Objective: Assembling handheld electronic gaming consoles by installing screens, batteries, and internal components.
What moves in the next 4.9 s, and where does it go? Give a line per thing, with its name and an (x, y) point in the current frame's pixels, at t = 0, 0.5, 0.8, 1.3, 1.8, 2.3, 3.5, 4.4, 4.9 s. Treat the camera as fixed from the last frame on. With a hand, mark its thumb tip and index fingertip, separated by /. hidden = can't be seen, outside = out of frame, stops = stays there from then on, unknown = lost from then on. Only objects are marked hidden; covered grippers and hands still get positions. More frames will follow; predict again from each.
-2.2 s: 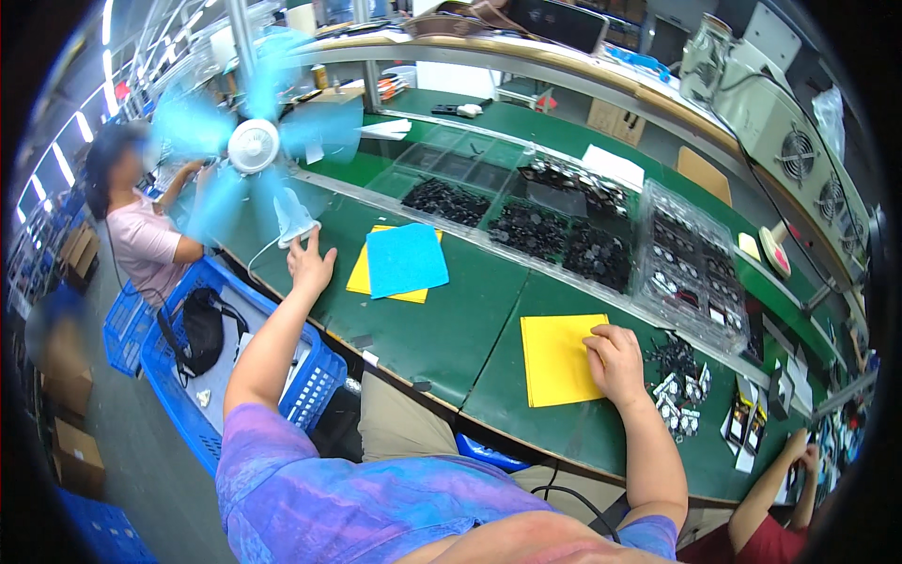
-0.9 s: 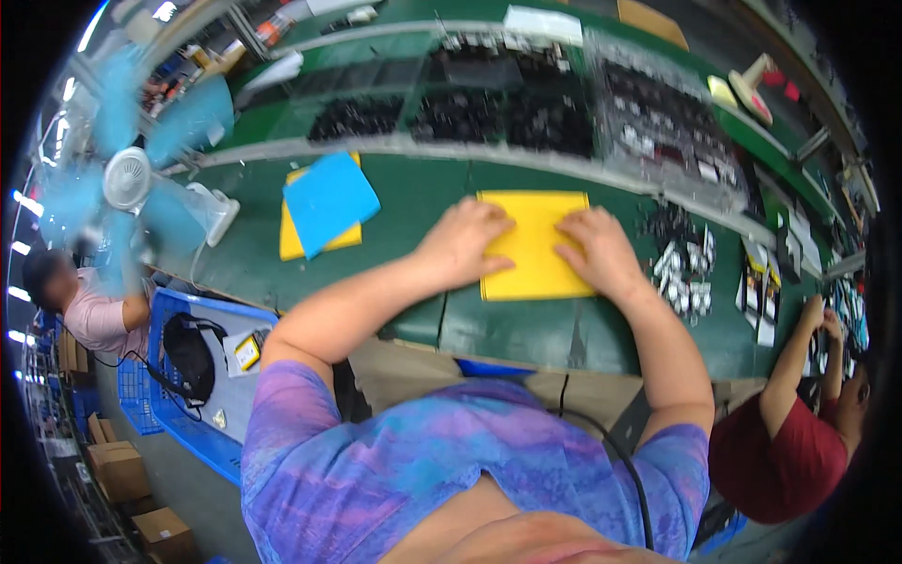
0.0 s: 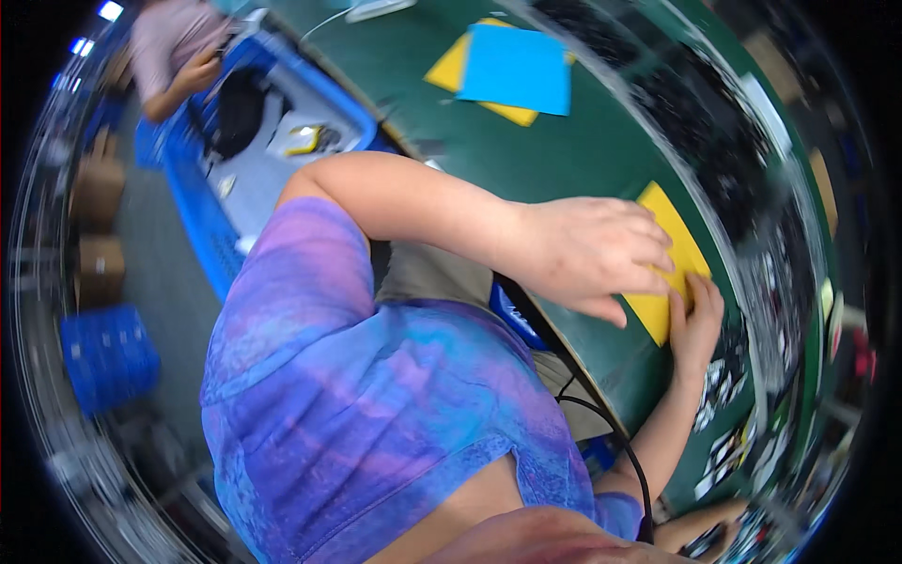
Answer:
black handheld console with screen and battery: hidden hidden hidden (304, 159) (318, 99) (473, 67) (639, 214) (650, 261) (628, 264)
black handheld console with yellow-edged battery: (304, 138) (304, 138) (304, 138) (314, 127) (328, 111) (480, 79) (475, 69) stops
white protective sheet: hidden hidden hidden hidden (316, 42) (506, 54) (616, 239) (600, 269) (600, 269)
white protective sheet: (287, 138) (287, 138) (287, 138) (287, 138) (335, 121) (438, 96) (447, 94) stops
left hand: (611, 313)/(658, 282) (293, 114)/(289, 107) (303, 149)/(318, 112) (301, 171)/(307, 138) (329, 96)/(334, 67) (508, 75)/(479, 34) (666, 241)/(653, 171) (639, 272)/(645, 252) (638, 241)/(672, 190)
right hand: (679, 294)/(693, 275) (684, 284)/(697, 270) (687, 285)/(699, 273) (688, 284)/(698, 273) (683, 282)/(692, 270) (675, 284)/(687, 267) (658, 288)/(686, 262) (646, 286)/(661, 262) (725, 312)/(729, 307)

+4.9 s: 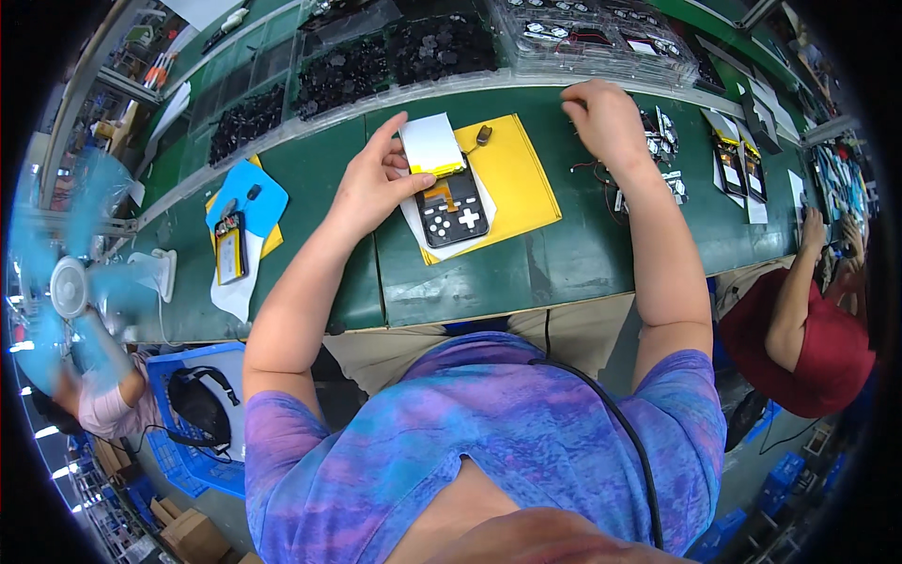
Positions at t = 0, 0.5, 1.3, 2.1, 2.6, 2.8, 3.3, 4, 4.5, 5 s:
bunch of thin black strips: hidden (566, 85) (530, 115) stops
left hand: (429, 181)/(402, 118) (429, 201)/(436, 145) (447, 177)/(444, 146) (447, 176)/(445, 146) (446, 176)/(445, 145) (448, 176)/(445, 147) (446, 177)/(445, 145) (439, 171)/(432, 130) (438, 172)/(425, 129) (436, 169)/(411, 132)
right hand: (566, 106)/(565, 98) (581, 70)/(583, 64) (465, 204)/(455, 196) (470, 200)/(465, 192) (461, 197)/(463, 195) (461, 199)/(464, 195) (463, 207)/(460, 199) (463, 266)/(459, 222) (459, 263)/(443, 213) (479, 64)/(488, 59)

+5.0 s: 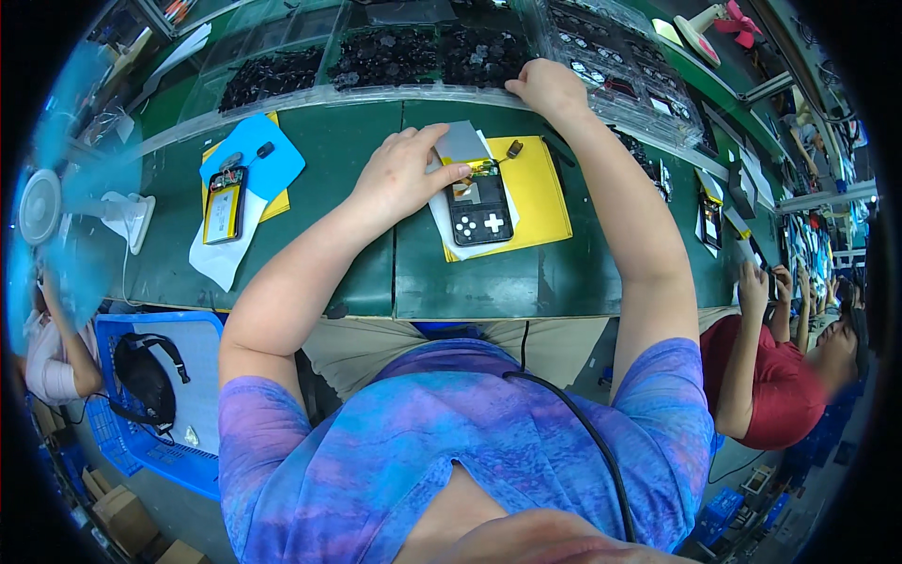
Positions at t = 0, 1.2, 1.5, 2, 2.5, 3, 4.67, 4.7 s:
black handheld console with screen and battery: (476, 200) (474, 196) (472, 198) (474, 195) (482, 197) (484, 188) (470, 180) (470, 181)
black rubber button pad: (509, 85) (493, 224) (491, 226) (494, 224) (491, 204) stops
black rubber button pad: hidden hidden hidden hidden hidden (425, 48) (475, 208) (475, 209)
left hand: (463, 172)/(442, 131) (454, 255)/(454, 238) (452, 255)/(453, 241) (455, 251)/(454, 239) (456, 246)/(461, 242) (459, 239)/(461, 235) stops
right hand: (514, 84)/(521, 81) (496, 219)/(493, 209) (495, 221)/(490, 214) (499, 216)/(500, 209) (435, 64)/(433, 49) (425, 57)/(424, 44) (482, 209)/(481, 200) (483, 209)/(482, 201)

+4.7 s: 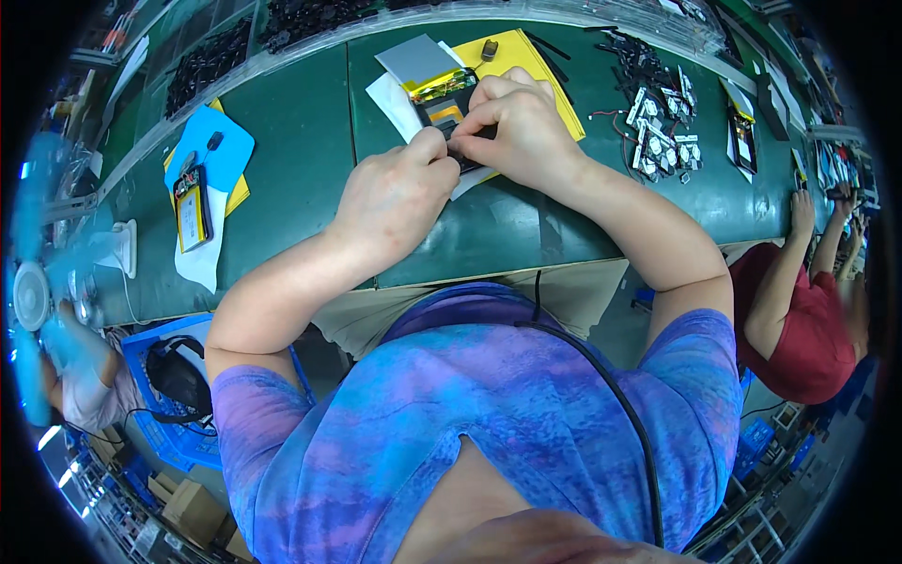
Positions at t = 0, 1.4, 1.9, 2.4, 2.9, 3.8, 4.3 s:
black handheld console with screen and battery: (450, 113) (444, 108) (445, 106) (436, 105) (428, 120) stops
circuit board with white button pads and wires: hidden hidden hidden (649, 134) (658, 75) (413, 55) (398, 53)
black rubber button pad: (451, 148) (420, 137) stops
left hand: (447, 186)/(446, 182) (431, 167)/(422, 149) (390, 84)/(376, 63) (413, 93)/(394, 39) (380, 55)/(363, 22) (424, 65)/(433, 67) (384, 54)/(398, 55)
right hand: (466, 145)/(463, 136) (560, 50)/(555, 38) (618, 40)/(616, 31) (612, 107)/(606, 85) (651, 44)/(653, 42) (450, 67)/(455, 45) (466, 57)/(467, 42)

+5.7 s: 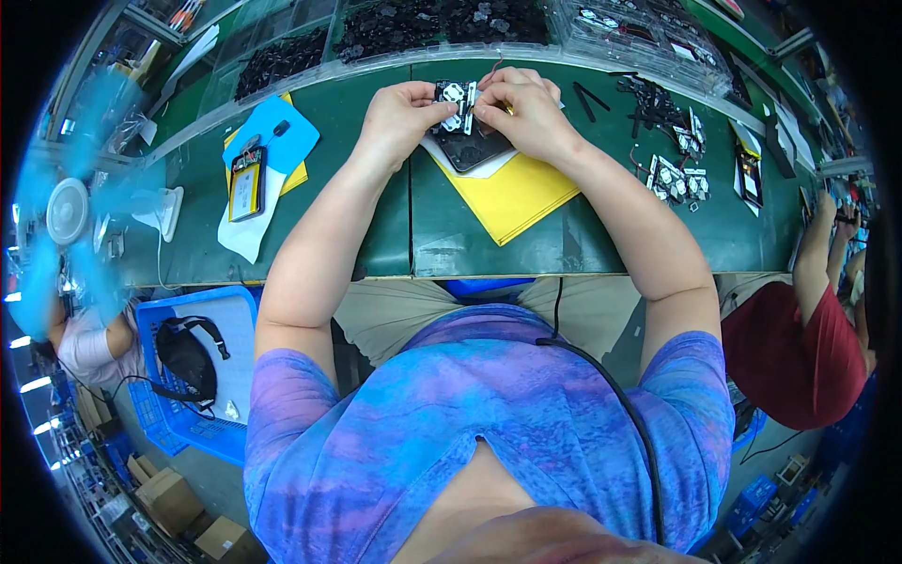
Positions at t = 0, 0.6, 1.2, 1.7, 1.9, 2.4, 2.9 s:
left hand: (453, 109)/(452, 98) (457, 108)/(455, 97) (460, 110)/(456, 101) (460, 109)/(458, 99) (459, 110)/(458, 100) (462, 110)/(464, 100) (472, 114)/(463, 101)

